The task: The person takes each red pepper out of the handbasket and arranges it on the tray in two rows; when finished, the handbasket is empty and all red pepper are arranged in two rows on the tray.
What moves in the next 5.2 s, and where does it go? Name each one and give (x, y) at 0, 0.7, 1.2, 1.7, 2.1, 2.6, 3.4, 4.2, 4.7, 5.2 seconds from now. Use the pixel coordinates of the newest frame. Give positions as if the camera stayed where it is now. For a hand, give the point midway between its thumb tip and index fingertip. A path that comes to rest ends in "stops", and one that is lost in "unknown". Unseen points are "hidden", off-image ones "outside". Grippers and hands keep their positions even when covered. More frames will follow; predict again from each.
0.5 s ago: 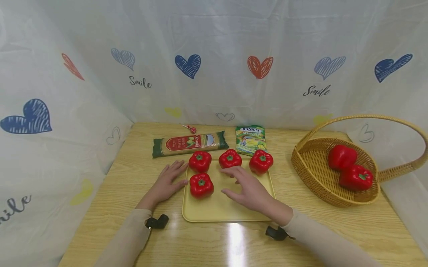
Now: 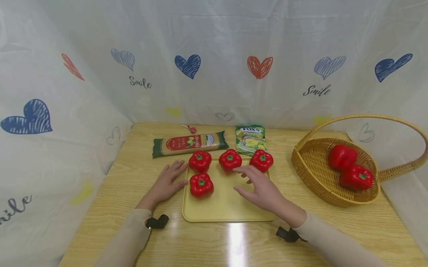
right hand: (232, 181) (250, 176) (266, 173) (283, 171) (297, 171) (316, 171) (348, 170) (352, 170) (349, 172) (348, 172)

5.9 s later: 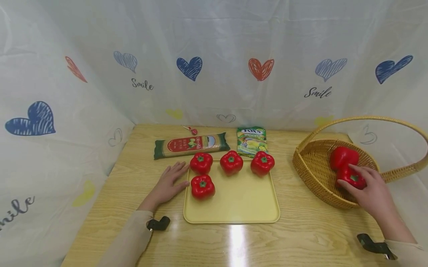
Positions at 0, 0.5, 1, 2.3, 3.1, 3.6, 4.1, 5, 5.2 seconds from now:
red bell pepper: (351, 178) (350, 179) (349, 177) (339, 174) (327, 174) (316, 178) (303, 181) (284, 184) (280, 185)

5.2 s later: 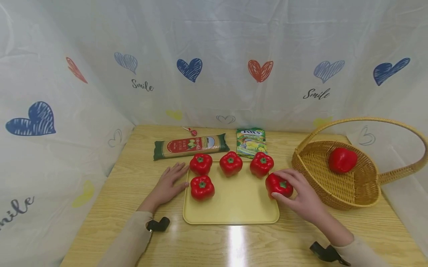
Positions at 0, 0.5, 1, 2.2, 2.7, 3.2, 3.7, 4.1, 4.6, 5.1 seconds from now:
red bell pepper: (279, 185) (270, 187) (258, 187) (237, 186) stops
right hand: (272, 186) (263, 187) (250, 189) (228, 188) (227, 188) (227, 188) (227, 188) (228, 188) (233, 187) (242, 187)

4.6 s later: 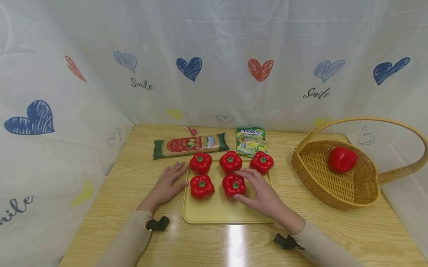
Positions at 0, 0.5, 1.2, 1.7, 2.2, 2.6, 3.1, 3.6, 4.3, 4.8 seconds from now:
right hand: (232, 186) (242, 187) (257, 184) (272, 180) (287, 172) (298, 165) (315, 153) (327, 143) (341, 140) (343, 146)

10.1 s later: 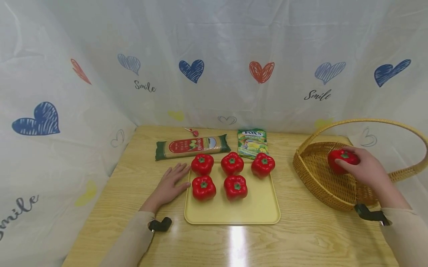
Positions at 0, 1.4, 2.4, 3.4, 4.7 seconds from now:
red bell pepper: (342, 161) (343, 167) (331, 171) (315, 176) (280, 186)
right hand: (342, 155) (342, 162) (331, 167) (310, 175) (276, 185)

